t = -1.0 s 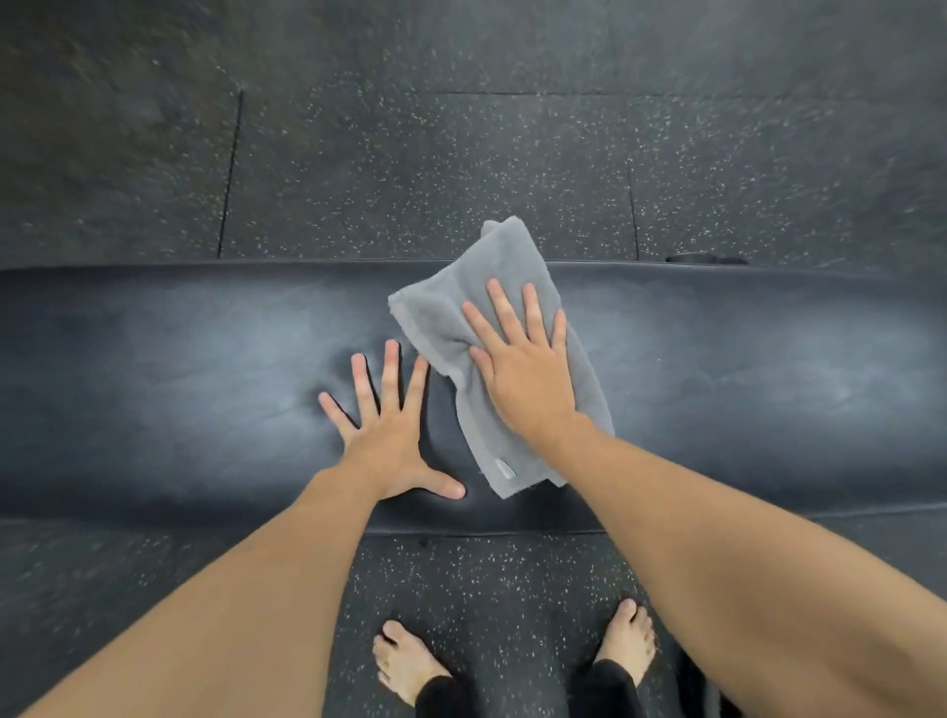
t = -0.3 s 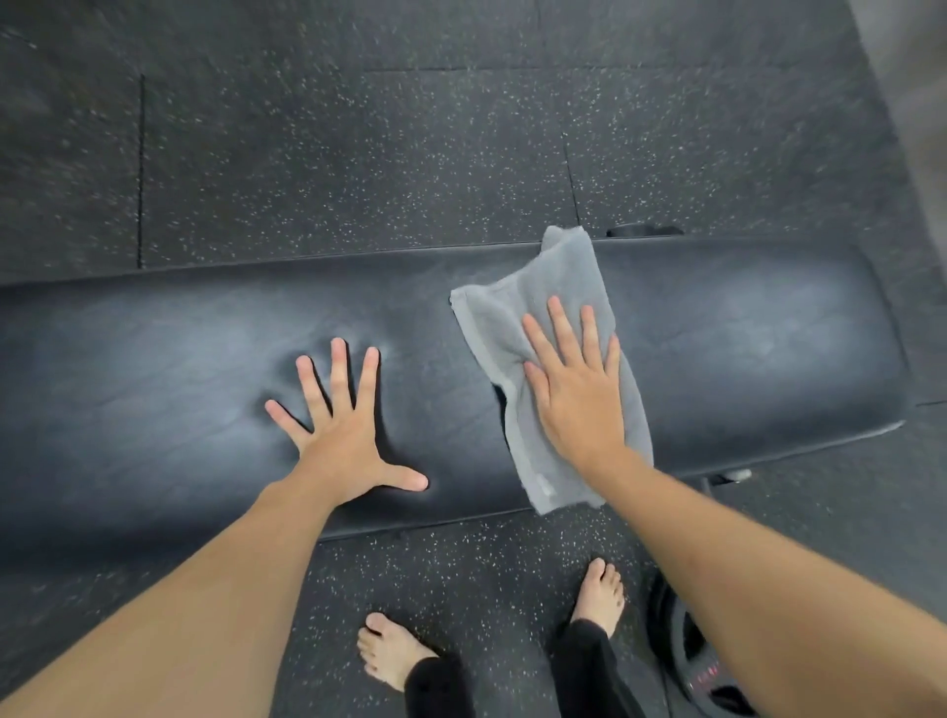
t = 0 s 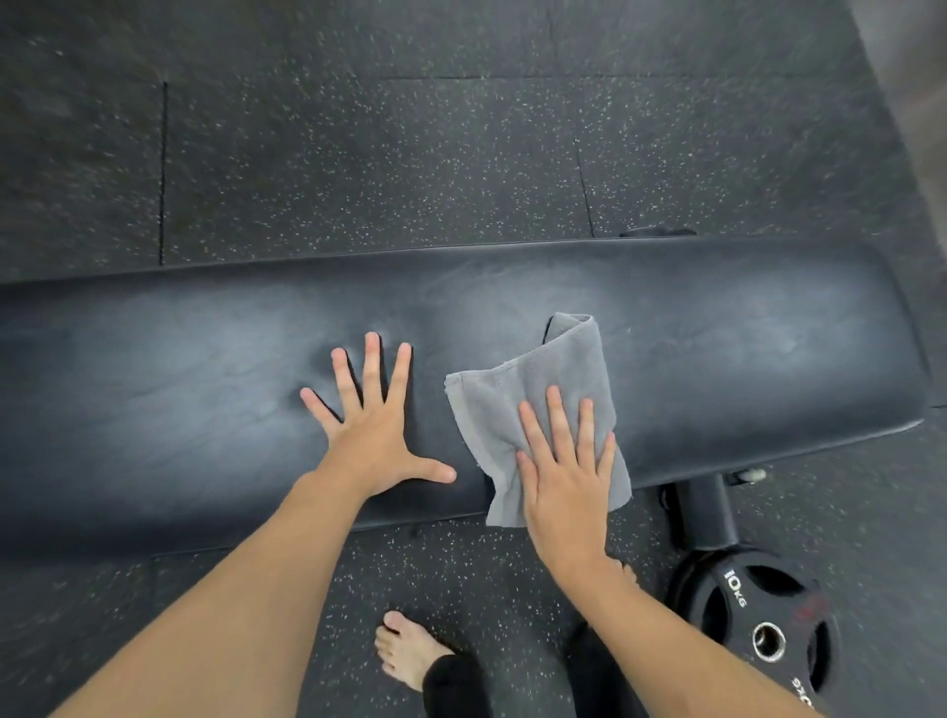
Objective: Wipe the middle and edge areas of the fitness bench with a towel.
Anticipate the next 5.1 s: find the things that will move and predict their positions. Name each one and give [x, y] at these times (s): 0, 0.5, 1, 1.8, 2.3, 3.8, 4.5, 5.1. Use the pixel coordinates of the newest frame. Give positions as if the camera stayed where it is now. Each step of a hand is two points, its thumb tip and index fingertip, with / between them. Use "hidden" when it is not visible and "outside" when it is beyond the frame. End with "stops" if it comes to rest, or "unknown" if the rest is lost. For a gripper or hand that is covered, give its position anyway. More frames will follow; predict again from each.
gray towel: [542, 422] [342, 434] [342, 334] [312, 341] [108, 390] outside [193, 451] [208, 334]
left hand: [461, 484]/[405, 346] [260, 489]/[159, 359] [255, 487]/[159, 361] [114, 492]/[43, 371] outside outside [16, 392]/[25, 329] [187, 468]/[93, 337]
right hand: [526, 449]/[531, 405] [317, 454]/[320, 403] [308, 315]/[310, 274] [276, 323]/[289, 281] [76, 391]/[92, 343] outside [164, 499]/[163, 433] [159, 323]/[168, 272]

